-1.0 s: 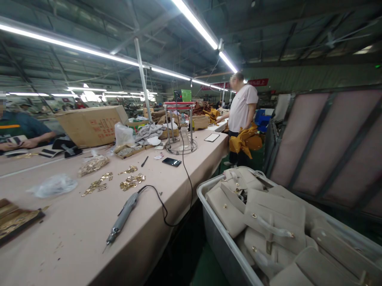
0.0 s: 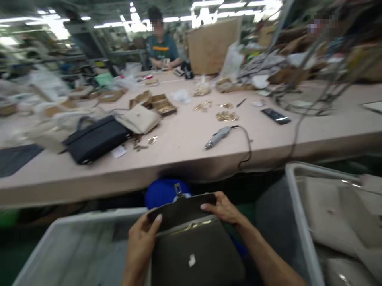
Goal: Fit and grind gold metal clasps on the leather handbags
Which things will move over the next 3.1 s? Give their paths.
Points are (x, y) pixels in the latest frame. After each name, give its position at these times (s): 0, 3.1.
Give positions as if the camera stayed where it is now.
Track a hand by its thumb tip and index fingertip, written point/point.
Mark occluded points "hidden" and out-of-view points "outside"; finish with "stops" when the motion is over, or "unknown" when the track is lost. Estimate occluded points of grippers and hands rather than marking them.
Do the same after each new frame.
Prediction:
dark olive leather handbag: (191, 245) (188, 220)
left hand: (161, 200)/(159, 198) (187, 206)/(182, 206)
right hand: (197, 210)/(199, 210) (224, 136)/(224, 134)

